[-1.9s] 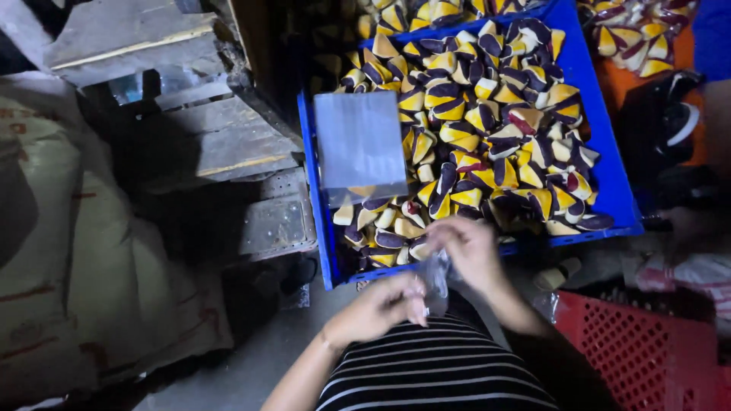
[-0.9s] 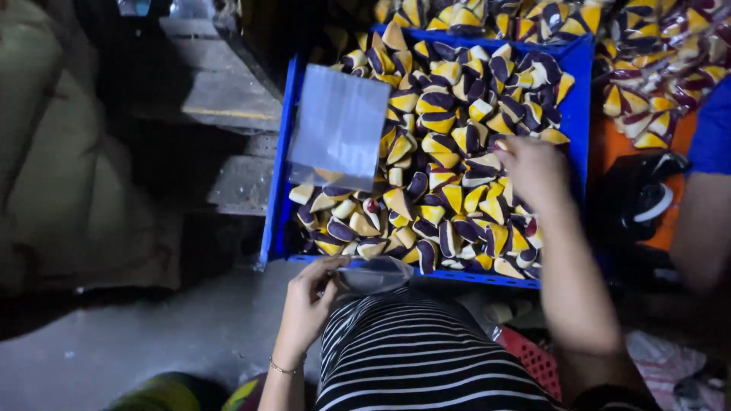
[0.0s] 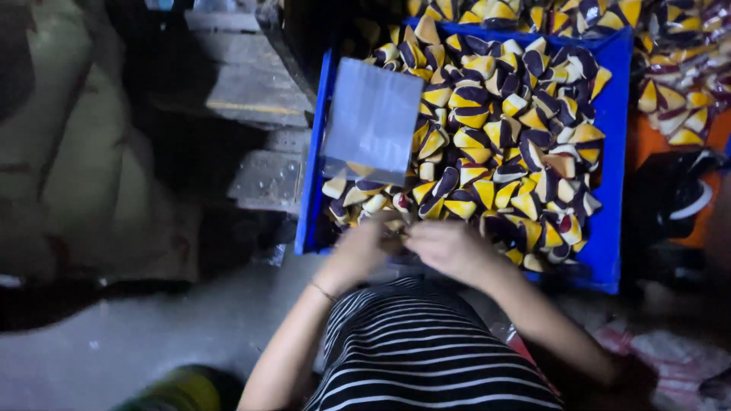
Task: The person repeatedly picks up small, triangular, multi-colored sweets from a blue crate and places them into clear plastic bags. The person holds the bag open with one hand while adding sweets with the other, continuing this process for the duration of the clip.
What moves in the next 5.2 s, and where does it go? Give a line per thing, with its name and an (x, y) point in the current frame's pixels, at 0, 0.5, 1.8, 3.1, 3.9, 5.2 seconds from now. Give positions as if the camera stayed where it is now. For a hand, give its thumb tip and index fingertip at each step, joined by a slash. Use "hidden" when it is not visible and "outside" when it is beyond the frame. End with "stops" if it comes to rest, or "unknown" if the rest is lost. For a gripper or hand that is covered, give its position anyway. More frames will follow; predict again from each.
clear plastic bag: (402, 245) (406, 253) (391, 286) (270, 238) (360, 232) (548, 168)
bunch of yellow and purple sweets: hidden (385, 274) (365, 308) (272, 272) (339, 274) (544, 203)
bunch of yellow and purple sweets: hidden hidden (469, 132) (250, 235) (317, 236) (504, 183)
left hand: (400, 243)/(399, 238) (406, 239)/(390, 198) (359, 277)/(358, 273) (279, 236)/(272, 221) (347, 233)/(340, 219) (449, 184)/(407, 145)
right hand: (412, 242)/(409, 235) (394, 290)/(397, 280) (456, 145)/(466, 130) (362, 203)/(364, 202) (463, 210)/(464, 195) (598, 178)/(612, 178)

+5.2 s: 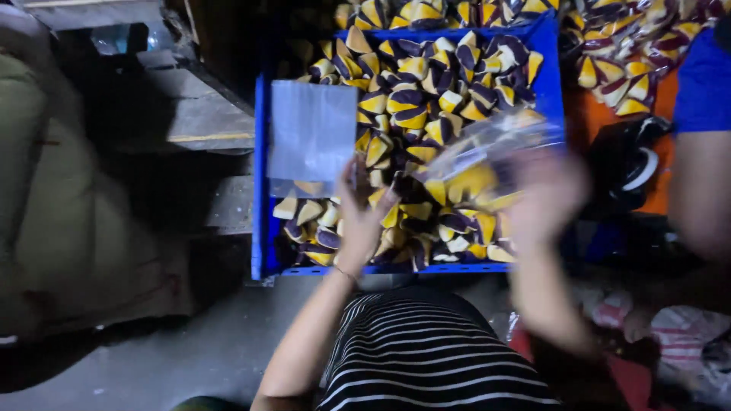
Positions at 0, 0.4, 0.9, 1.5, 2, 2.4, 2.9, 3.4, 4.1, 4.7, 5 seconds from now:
clear plastic bag: (491, 163) (609, 143) (574, 140) hidden hidden hidden hidden hidden hidden hidden hidden
clear plastic bag: hidden hidden (347, 308) (337, 287) (380, 289) (385, 286) (375, 267) (347, 294) (394, 266) (412, 249) (409, 239)
bunch of yellow and purple sweets: hidden hidden hidden hidden hidden hidden hidden (329, 300) (377, 263) (401, 248) (400, 236)
left hand: (392, 195)/(348, 162) (304, 137)/(303, 142) (334, 284)/(342, 276) (303, 281)/(318, 277) (346, 290)/(358, 278) (365, 289)/(366, 270) (387, 270)/(391, 247) (329, 268)/(351, 270) (356, 231)/(387, 242) (362, 242)/(388, 221) (398, 255)/(378, 221)
right hand: (544, 165)/(557, 163) (610, 139)/(614, 126) (354, 259)/(348, 258) (424, 227)/(422, 207) (421, 201)/(439, 177) (371, 227)/(360, 207) (342, 279)/(340, 271) (326, 316)/(313, 290) (374, 280)/(381, 249) (396, 265)/(405, 238) (404, 243)/(412, 212)

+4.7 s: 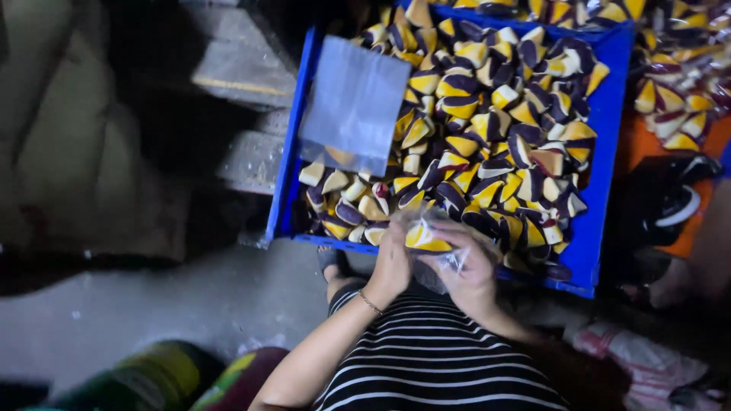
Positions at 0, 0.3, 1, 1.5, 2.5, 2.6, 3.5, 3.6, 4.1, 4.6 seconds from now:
clear plastic bag: (440, 241) (438, 230) (407, 239) (373, 248) (354, 247) (315, 233) (302, 263) (296, 260) (319, 240) (279, 189)
bunch of yellow and purple sweets: (428, 237) (430, 225) (400, 223) (375, 230) (335, 263) (295, 263) (295, 299) (289, 297) (302, 270) (268, 214)
bunch of yellow and purple sweets: hidden hidden hidden hidden hidden hidden (393, 191) (375, 229) (347, 228) (238, 169)
left hand: (391, 224)/(418, 207) (425, 244)/(409, 205) (389, 240)/(385, 206) (356, 249)/(363, 211) (349, 239)/(340, 239) (307, 232)/(301, 234) (276, 270)/(284, 269) (273, 268)/(282, 267) (305, 241)/(307, 226) (264, 180)/(271, 174)
right hand: (419, 254)/(435, 228) (430, 233)/(446, 203) (408, 236)/(426, 208) (377, 255)/(398, 223) (379, 269)/(379, 252) (403, 234)/(410, 214) (394, 207)/(381, 192) (384, 223)/(371, 213) (351, 237)/(352, 213) (406, 220)/(403, 214)

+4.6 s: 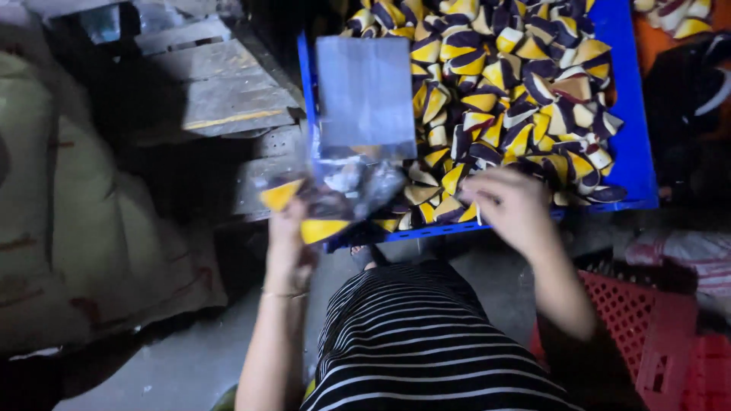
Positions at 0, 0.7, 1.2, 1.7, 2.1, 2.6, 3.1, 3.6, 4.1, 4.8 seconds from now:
clear plastic bag: (326, 200) (360, 236) (393, 247) (452, 222) (430, 197) (542, 103) (680, 68) hidden hidden hidden
clear plastic bag: hidden hidden hidden hidden hidden hidden hidden (463, 223) (425, 268) (406, 275)
bunch of yellow and purple sweets: (323, 227) (357, 274) (401, 279) (471, 249) (447, 226) (544, 139) hidden hidden hidden hidden
bunch of yellow and purple sweets: (281, 193) (316, 246) (362, 260) (427, 230) (402, 204) (502, 103) hidden hidden hidden hidden
bunch of yellow and purple sweets: hidden (467, 174) (448, 206) (467, 209) (443, 173) (542, 106) hidden hidden hidden hidden
left hand: (311, 196)/(311, 188) (333, 239)/(334, 226) (377, 256)/(380, 245) (457, 220)/(424, 208) (440, 200)/(411, 175) (443, 148)/(414, 111) (373, 118)/(370, 117) (452, 230)/(457, 226) (387, 286)/(396, 268) (364, 279)/(388, 253)
right hand: (463, 189)/(459, 184) (457, 190)/(453, 177) (455, 217)/(442, 193) (467, 234)/(450, 207) (463, 240)/(445, 199) (576, 87)/(596, 91) (680, 66)/(696, 42) (479, 214)/(473, 211) (435, 232)/(428, 225) (419, 207)/(413, 185)

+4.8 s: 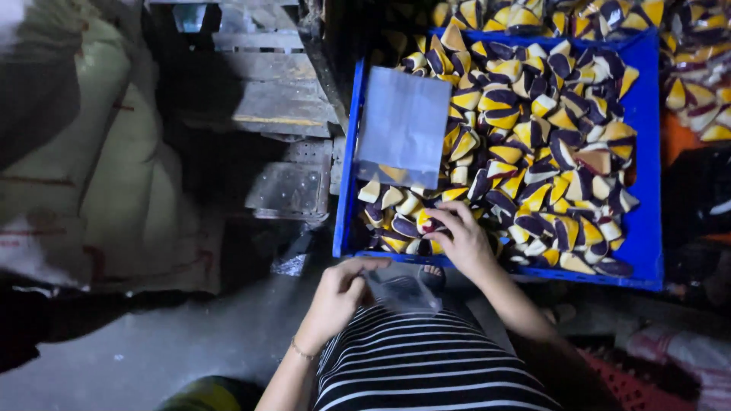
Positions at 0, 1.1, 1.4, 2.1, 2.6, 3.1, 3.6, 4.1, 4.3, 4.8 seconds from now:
clear plastic bag: (402, 290) (459, 289) (449, 297) (360, 265) (400, 283) (302, 251) (362, 290) (375, 314) (359, 312) (331, 279)
bunch of yellow and purple sweets: (428, 221) (445, 317) (437, 330) (353, 303) (394, 314) (301, 285) (363, 329) (381, 347) (365, 346) (339, 311)
bunch of yellow and purple sweets: hidden hidden hidden (438, 233) (379, 270) (266, 250) (325, 302) (338, 326) (322, 326) (300, 280)
bunch of yellow and purple sweets: hidden hidden hidden hidden hidden hidden hidden hidden (419, 203) (389, 191)
left hand: (361, 284)/(390, 266) (452, 291)/(454, 283) (434, 295)/(434, 298) (344, 269)/(347, 273) (406, 276)/(404, 264) (298, 250)/(296, 237) (338, 295)/(340, 278) (348, 322)/(354, 308) (335, 322)/(341, 307) (315, 277)/(324, 265)
right hand: (427, 234)/(426, 213) (461, 316)/(451, 305) (453, 323)/(433, 314) (435, 231)/(434, 218) (388, 277)/(386, 262) (399, 236)/(405, 214) (445, 224)/(435, 214) (439, 223)/(430, 220) (430, 205)/(420, 206) (388, 207)/(389, 176)

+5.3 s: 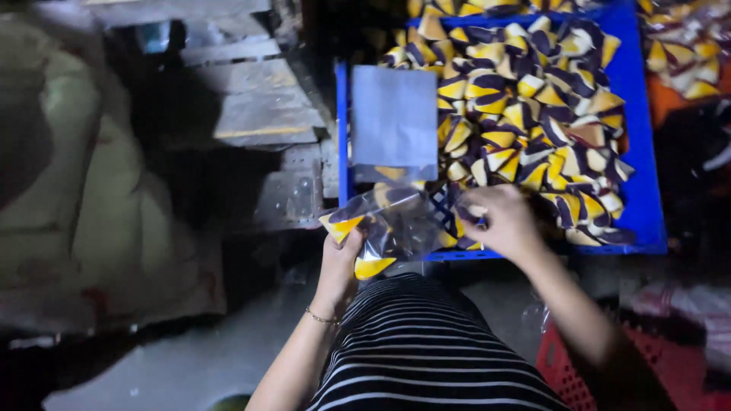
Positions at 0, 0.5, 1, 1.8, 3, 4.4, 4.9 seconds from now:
clear plastic bag: (386, 232) (441, 214) (601, 127) hidden hidden hidden hidden
clear plastic bag: hidden hidden hidden (497, 254) (411, 262) (503, 289) (381, 274)
bunch of yellow and purple sweets: (373, 265) (444, 252) (614, 167) hidden hidden hidden hidden
bunch of yellow and purple sweets: (344, 226) (413, 216) (570, 141) hidden hidden hidden hidden
bunch of yellow and purple sweets: (472, 213) (445, 207) (601, 130) hidden hidden hidden hidden
bunch of yellow and purple sweets: hidden hidden hidden hidden (512, 156) (493, 311) (392, 306)
left hand: (367, 225)/(369, 215) (441, 219)/(428, 203) (482, 163)/(469, 151) (487, 248)/(488, 242) (388, 263)/(397, 246) (508, 281)/(501, 275) (385, 276)/(375, 274)
right hand: (469, 217)/(470, 196) (455, 237)/(445, 217) (699, 102)/(694, 103) (496, 235)/(493, 234) (501, 161)/(508, 146) (509, 311)/(501, 299) (467, 206)/(467, 190)

